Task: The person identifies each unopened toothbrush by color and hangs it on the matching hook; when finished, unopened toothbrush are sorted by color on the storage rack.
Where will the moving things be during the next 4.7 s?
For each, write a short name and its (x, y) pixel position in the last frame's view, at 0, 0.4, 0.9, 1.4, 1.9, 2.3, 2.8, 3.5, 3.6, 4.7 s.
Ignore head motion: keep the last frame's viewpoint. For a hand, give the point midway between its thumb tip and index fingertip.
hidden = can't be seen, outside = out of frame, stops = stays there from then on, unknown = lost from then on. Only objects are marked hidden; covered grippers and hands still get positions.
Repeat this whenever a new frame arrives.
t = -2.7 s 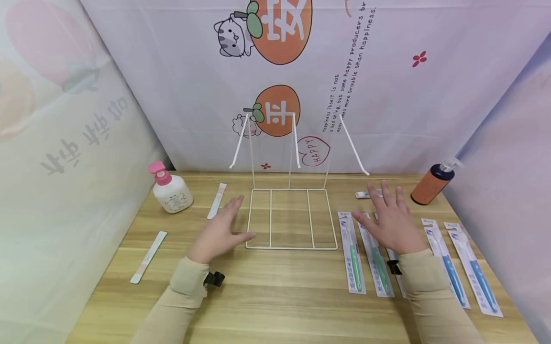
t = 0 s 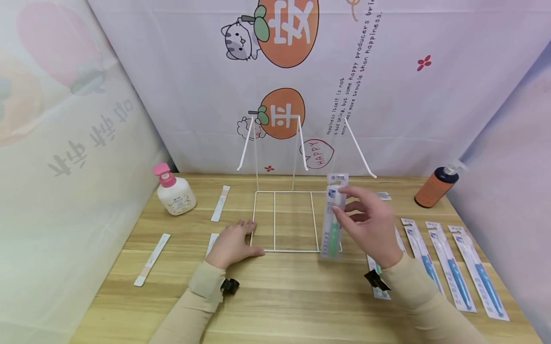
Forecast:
green toothbrush in blister pack: (333, 216) (315, 212) (304, 202) (298, 179) (297, 161) (295, 155) (295, 152) (296, 150) stops
right hand: (342, 201) (323, 200) (312, 190) (308, 165) (306, 146) (304, 139) (304, 138) (305, 137) (305, 138) (376, 191)

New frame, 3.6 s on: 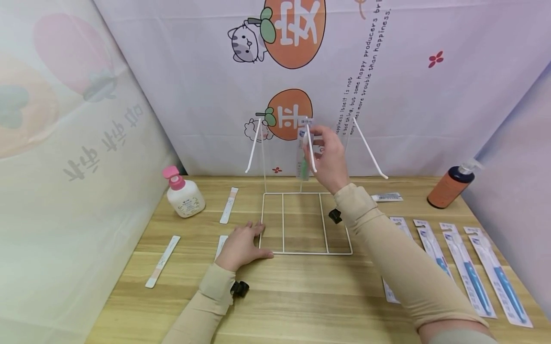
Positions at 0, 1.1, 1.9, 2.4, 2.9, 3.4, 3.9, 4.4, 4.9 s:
green toothbrush in blister pack: (390, 294) (390, 294) (390, 294) (387, 258) (382, 246) (350, 226) (325, 214) (312, 208) (308, 194)
right hand: (313, 139) (387, 192) (387, 227) (385, 230) (379, 217) (356, 204) (333, 198) (320, 194) (317, 181)

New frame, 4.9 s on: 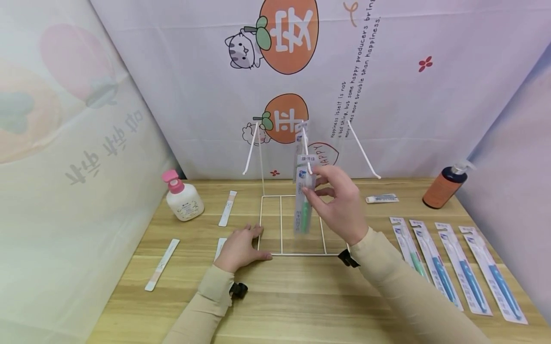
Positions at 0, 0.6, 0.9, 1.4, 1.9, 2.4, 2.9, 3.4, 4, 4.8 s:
green toothbrush in blister pack: (304, 194) (302, 173) (301, 167) (301, 165) (300, 166) (305, 161) stops
green toothbrush in blister pack: (412, 256) (412, 256) (412, 256) (412, 256) (412, 256) (412, 256) (412, 256) (412, 256) (413, 252) (401, 234)
right hand: (312, 182) (310, 159) (310, 154) (310, 153) (311, 153) (320, 158) (364, 177) (404, 205) (406, 230) (401, 216)

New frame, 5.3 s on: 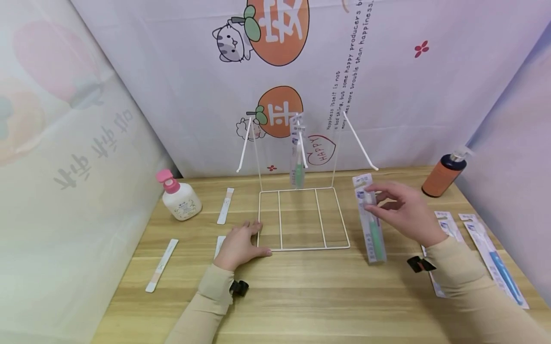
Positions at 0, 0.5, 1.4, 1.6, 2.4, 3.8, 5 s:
green toothbrush in blister pack: (370, 219) (331, 207) (305, 199) (303, 190) (300, 171) stops
right hand: (372, 200) (335, 195) (310, 185) (309, 178) (308, 160) (338, 169) (430, 221)

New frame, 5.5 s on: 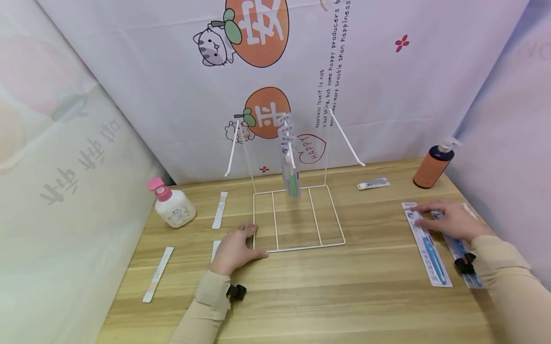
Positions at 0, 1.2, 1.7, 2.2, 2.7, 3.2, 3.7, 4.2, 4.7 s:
blue toothbrush in blister pack: (427, 245) (400, 205) (378, 202) (361, 197) (341, 175) (334, 158) (331, 151) (328, 145) (326, 144)
right hand: (420, 216) (409, 185) (389, 186) (371, 184) (352, 162) (344, 145) (340, 135) (337, 130) (336, 129)

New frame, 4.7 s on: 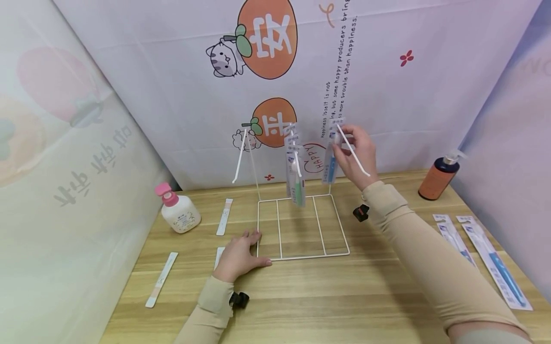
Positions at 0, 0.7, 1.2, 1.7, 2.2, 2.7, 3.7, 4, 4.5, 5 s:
blue toothbrush in blister pack: (455, 241) (455, 241) (455, 241) (455, 241) (455, 241) (456, 249) (454, 232) (442, 226) (399, 212) (370, 211)
right hand: (342, 138) (373, 152) (438, 193) (460, 223) (457, 229) (453, 227) (442, 209) (429, 199) (407, 192) (376, 195)

